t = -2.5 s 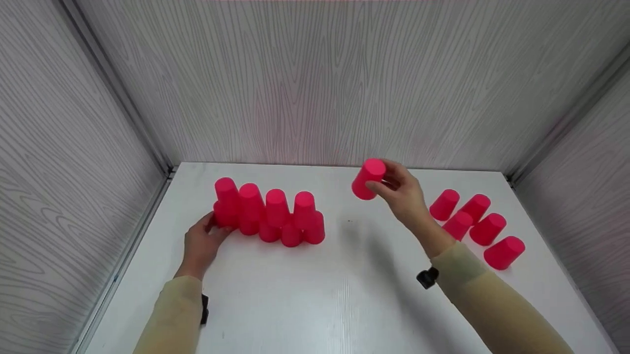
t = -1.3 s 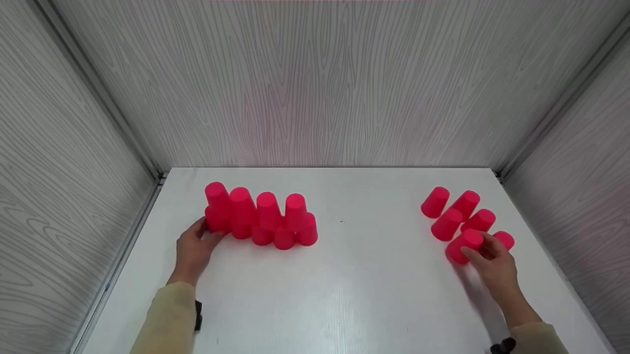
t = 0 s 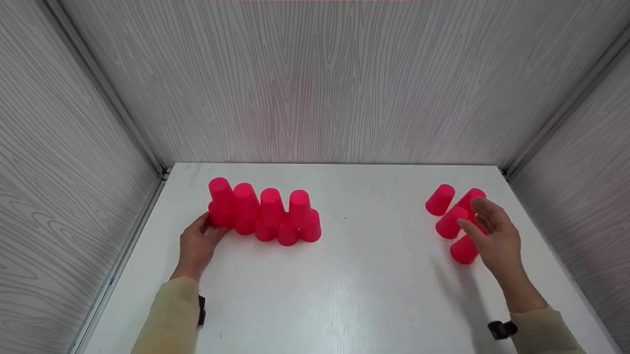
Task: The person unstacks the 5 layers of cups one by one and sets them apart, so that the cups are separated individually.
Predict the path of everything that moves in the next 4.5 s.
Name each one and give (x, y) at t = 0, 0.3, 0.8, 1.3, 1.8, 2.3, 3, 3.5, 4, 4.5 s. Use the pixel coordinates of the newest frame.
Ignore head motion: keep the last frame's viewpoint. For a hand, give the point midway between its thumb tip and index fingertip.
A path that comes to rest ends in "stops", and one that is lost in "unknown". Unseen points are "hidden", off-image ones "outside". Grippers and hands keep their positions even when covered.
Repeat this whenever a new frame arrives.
pink plastic cup: (300, 207) (300, 207) (300, 207) (299, 207) (347, 191) (403, 193) (409, 197) stops
right hand: (460, 204) (393, 193) (303, 192) (293, 196) (345, 179) (403, 180) (409, 184) (410, 184) (408, 174) (345, 181)

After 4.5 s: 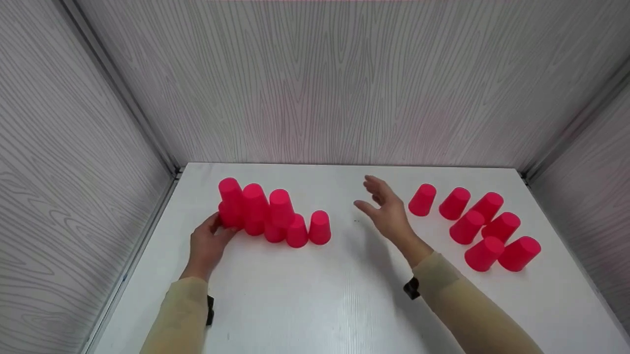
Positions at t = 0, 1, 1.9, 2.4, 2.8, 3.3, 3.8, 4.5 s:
pink plastic cup: (282, 206) (282, 206) (359, 195) (417, 212) (427, 221) stops
right hand: (356, 184) (275, 193) (359, 180) (419, 196) (431, 205) (433, 208) (433, 208) (424, 183)

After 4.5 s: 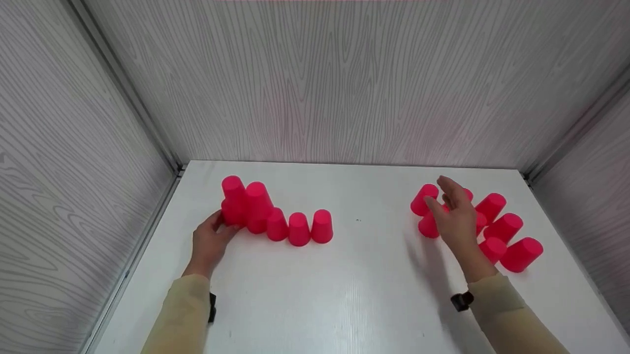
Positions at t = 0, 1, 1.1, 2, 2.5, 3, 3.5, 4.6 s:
pink plastic cup: (259, 199) (259, 199) (259, 199) (296, 188) (363, 195) (420, 222) (441, 241) (443, 246)
right hand: (427, 183) (256, 181) (253, 182) (292, 177) (363, 184) (420, 209) (441, 227) (446, 227)

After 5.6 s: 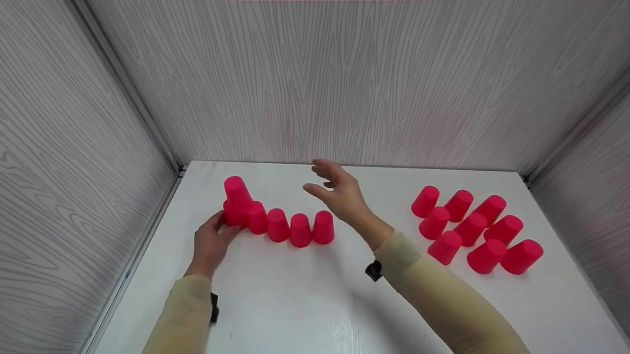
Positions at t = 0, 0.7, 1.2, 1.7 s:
pink plastic cup: (237, 193) (237, 193) (236, 192) (260, 181)
right hand: (305, 169) (237, 174) (231, 181) (255, 169)

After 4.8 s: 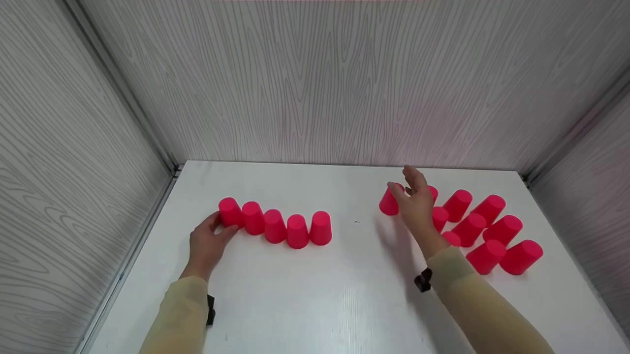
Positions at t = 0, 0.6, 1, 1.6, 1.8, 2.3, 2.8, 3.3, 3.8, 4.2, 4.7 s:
pink plastic cup: (321, 228) (321, 228) (320, 228) (331, 225) (344, 223) (382, 221) (395, 220) stops
right hand: (391, 170) (327, 201) (315, 212) (326, 212) (340, 209) (380, 208) (394, 208) (396, 209) (395, 208) (399, 203) (375, 189)

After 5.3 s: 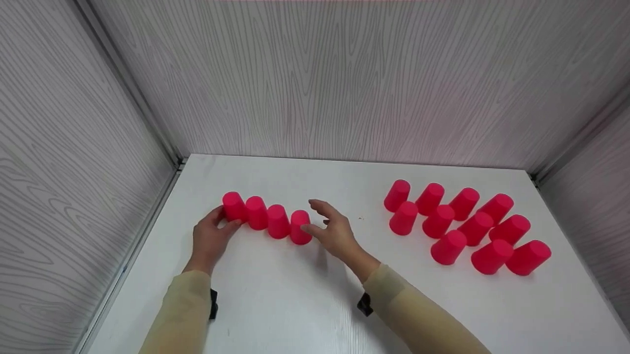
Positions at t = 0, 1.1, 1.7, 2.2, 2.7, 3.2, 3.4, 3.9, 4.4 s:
pink plastic cup: (300, 227) (334, 225) (384, 227) (403, 239) (406, 242) stops
right hand: (301, 208) (332, 212) (383, 217) (402, 227) (407, 230) (409, 224) (399, 214) (318, 200) (274, 205)

